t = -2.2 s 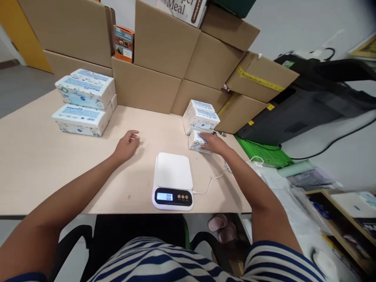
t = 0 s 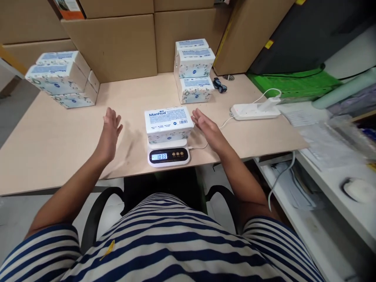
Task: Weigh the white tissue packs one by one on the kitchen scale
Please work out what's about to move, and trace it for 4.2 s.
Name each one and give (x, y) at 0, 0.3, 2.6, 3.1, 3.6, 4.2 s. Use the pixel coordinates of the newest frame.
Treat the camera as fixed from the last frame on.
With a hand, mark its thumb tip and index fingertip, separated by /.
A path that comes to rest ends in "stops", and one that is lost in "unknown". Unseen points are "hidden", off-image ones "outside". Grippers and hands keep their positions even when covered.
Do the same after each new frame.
white tissue pack: (169, 125) (170, 124) (173, 126) (172, 126) (173, 126) (177, 125)
left hand: (110, 121)/(115, 108) (144, 131)/(164, 125) (142, 136)/(161, 129) (144, 135)/(158, 130) (136, 128)/(153, 129) (138, 124)/(144, 131)
right hand: (195, 121)/(189, 111) (179, 141)/(177, 129) (183, 147)/(197, 126) (180, 149)/(192, 127) (183, 147)/(199, 126) (197, 137)/(201, 125)

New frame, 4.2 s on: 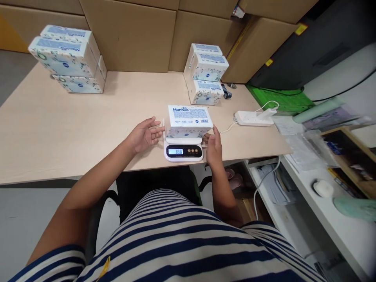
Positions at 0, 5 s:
left hand: (156, 115)/(158, 123) (130, 116)/(147, 111)
right hand: (211, 134)/(210, 124) (189, 131)/(199, 89)

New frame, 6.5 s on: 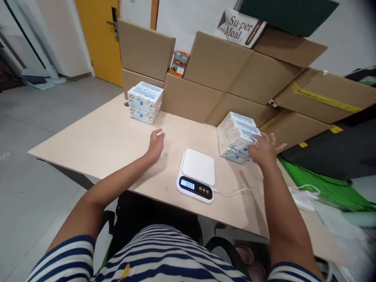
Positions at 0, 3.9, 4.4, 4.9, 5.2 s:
white tissue pack: (144, 98) (209, 157) (209, 157) (208, 153) (199, 148)
left hand: (161, 134)/(161, 131) (182, 156)/(194, 150) unknown
right hand: (246, 143)/(244, 134) (211, 172)/(238, 152) (220, 180)/(237, 152) (205, 171)/(223, 140) (196, 160)/(190, 132)

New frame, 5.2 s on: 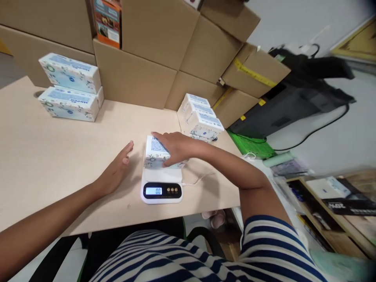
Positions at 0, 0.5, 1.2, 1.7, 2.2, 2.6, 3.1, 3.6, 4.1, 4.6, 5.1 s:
white tissue pack: (163, 151) (165, 113) (167, 111) (168, 112) (172, 114) stops
white tissue pack: (69, 104) (69, 104) (69, 104) (69, 104) (69, 104) (71, 114) (51, 132) (168, 153) (174, 160) stops
left hand: (127, 157)/(132, 141) (128, 159)/(138, 153) (125, 157)/(136, 154) (124, 157)/(135, 154) (123, 159)/(136, 156) (123, 164)/(138, 159) (135, 175)/(136, 163) (130, 159)/(132, 155) (140, 165)/(143, 160) (146, 172)/(150, 166) (144, 171)/(150, 166)
right hand: (163, 163)/(150, 131) (159, 115)/(160, 109) (160, 116)/(164, 111) (159, 116)/(163, 111) (138, 102)/(143, 101) (64, 119)/(71, 100) (58, 144)/(59, 121) (169, 175)/(177, 134) (194, 158)/(195, 130) (202, 164)/(204, 134) (199, 172)/(189, 141)

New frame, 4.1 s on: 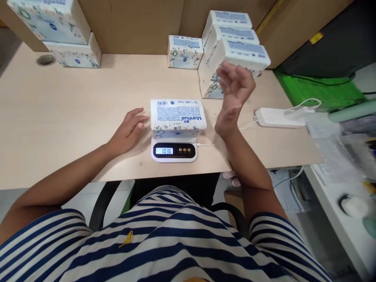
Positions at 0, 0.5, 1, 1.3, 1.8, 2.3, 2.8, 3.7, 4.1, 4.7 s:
white tissue pack: (177, 118) (177, 118) (177, 118) (177, 118) (177, 118) (177, 118) (177, 118) (176, 28) (173, 42) (185, 36)
left hand: (142, 124)/(149, 120) (148, 131)/(156, 126) (145, 130)/(156, 126) (147, 131)/(156, 124) (145, 132)/(157, 121) (145, 129)/(155, 120) (141, 127)/(151, 117) (140, 124)/(150, 120) (146, 129)/(152, 125) (143, 125)/(153, 122)
right hand: (206, 110)/(211, 67) (218, 118)/(225, 74) (213, 128)/(203, 89) (213, 133)/(216, 95) (220, 137)/(216, 95) (213, 131)/(204, 93) (207, 130)/(210, 88) (178, 46)/(166, 10) (165, 43)/(166, 31) (66, 34)/(71, 17)

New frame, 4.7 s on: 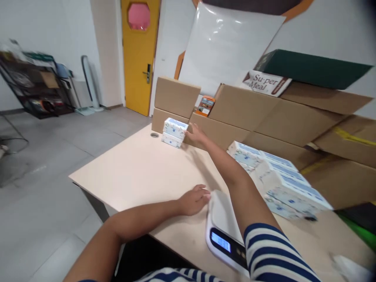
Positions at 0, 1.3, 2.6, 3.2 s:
white tissue pack: (176, 128) (170, 130) (257, 209) (257, 209)
left hand: (211, 198)/(213, 198) (202, 192)/(203, 203) (209, 180)/(205, 179) (216, 200)/(209, 179)
right hand: (185, 131)/(189, 126) (170, 139)/(172, 121) (282, 224)/(287, 193) (316, 242)/(288, 198)

